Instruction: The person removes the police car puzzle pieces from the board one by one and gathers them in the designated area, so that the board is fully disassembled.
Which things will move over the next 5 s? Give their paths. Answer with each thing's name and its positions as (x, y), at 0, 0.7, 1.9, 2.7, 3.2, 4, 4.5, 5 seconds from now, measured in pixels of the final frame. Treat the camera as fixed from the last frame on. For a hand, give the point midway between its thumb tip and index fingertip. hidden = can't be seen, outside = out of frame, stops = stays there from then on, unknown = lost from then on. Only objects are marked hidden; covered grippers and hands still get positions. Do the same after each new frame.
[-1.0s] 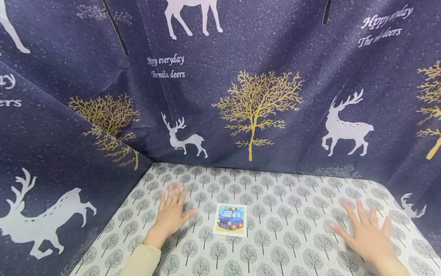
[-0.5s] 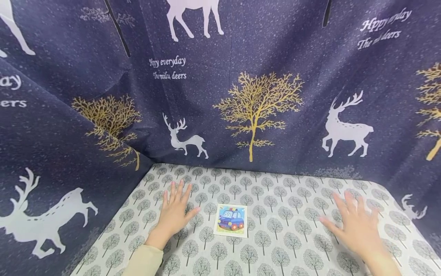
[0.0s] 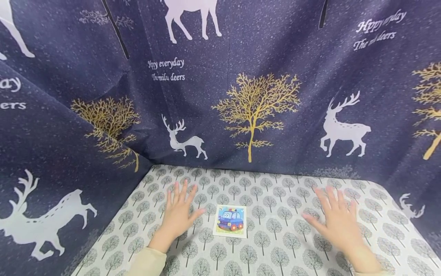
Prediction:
left hand: (199, 198) (210, 203) (228, 227) (235, 242) (235, 243) unknown
right hand: (311, 201) (278, 196) (240, 192) (226, 199) (223, 208) stops

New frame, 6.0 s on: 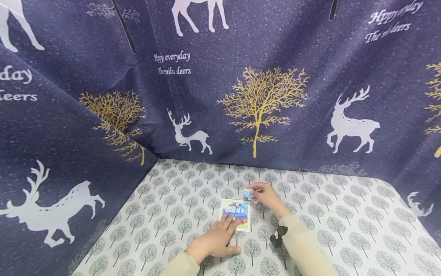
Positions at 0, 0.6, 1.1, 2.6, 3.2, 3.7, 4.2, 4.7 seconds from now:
light blue corner puzzle piece: (247, 195) (264, 196) (267, 198) stops
right hand: (249, 191) (264, 194) (268, 198) (269, 199) (254, 195) (236, 200) (231, 205) (231, 205)

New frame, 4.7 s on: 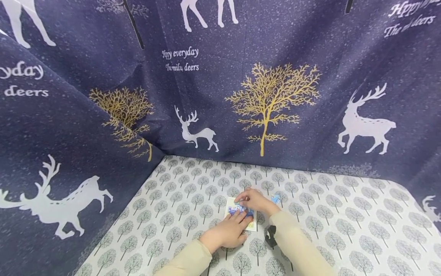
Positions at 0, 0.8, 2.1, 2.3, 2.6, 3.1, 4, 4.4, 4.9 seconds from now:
puzzle piece with police siren: (241, 203) (241, 203) (242, 201) (243, 200) (246, 198) (258, 196) (287, 195) (291, 199) (291, 200)
right hand: (237, 204) (238, 203) (240, 201) (242, 200) (245, 198) (258, 192) (287, 193) (292, 198) (292, 199)

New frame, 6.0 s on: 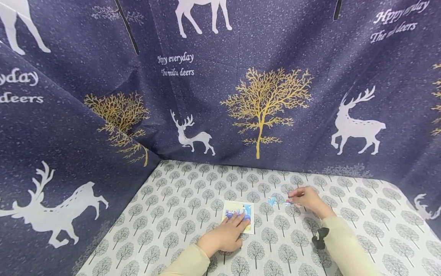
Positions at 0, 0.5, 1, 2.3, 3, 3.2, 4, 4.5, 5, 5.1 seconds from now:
sky blue and white corner puzzle piece: (247, 209) (247, 209) (247, 209) (247, 209) (248, 207) (247, 206) (249, 203) (259, 198) (276, 194) (280, 195)
right hand: (289, 200) (278, 194) (260, 196) (245, 211) (246, 209) (245, 206) (247, 201) (258, 195) (275, 191) (279, 191)

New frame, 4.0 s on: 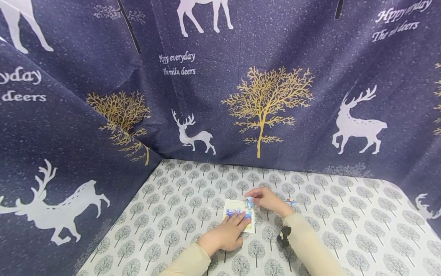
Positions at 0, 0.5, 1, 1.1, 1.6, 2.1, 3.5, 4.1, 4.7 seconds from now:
sky blue and white corner puzzle piece: (250, 202) (260, 197) (277, 193) (281, 194) (297, 197) (303, 200) stops
right hand: (248, 200) (259, 194) (276, 190) (280, 190) (297, 195) (304, 201) (305, 202) (299, 195) (271, 190)

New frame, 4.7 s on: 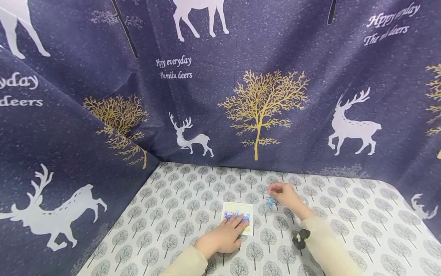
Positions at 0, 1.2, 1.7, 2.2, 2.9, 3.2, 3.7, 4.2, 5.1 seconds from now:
dark blue car body puzzle piece: (228, 216) (228, 216) (228, 216) (228, 217) (228, 217) (228, 216) (228, 216) (229, 213) (240, 203)
right hand: (268, 192) (230, 210) (228, 213) (227, 214) (226, 213) (226, 214) (226, 213) (227, 211) (238, 201)

